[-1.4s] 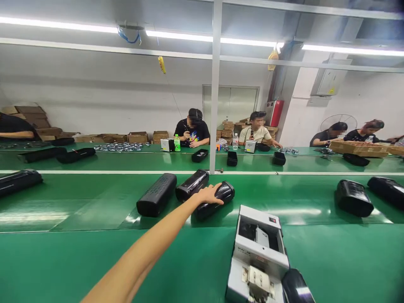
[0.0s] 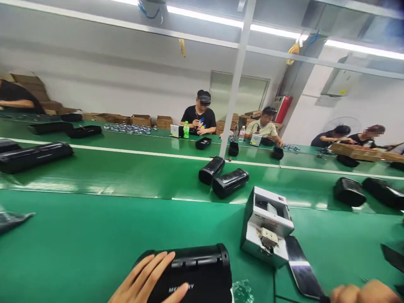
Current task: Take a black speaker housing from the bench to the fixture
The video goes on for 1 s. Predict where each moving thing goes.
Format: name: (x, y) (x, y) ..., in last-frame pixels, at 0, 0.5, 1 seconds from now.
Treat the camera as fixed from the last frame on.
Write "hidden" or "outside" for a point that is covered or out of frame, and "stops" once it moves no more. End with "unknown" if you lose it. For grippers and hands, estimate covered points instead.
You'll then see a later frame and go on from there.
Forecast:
black speaker housing: (184, 276) (192, 282) (199, 288)
black electric screwdriver: hidden (329, 188) (335, 239)

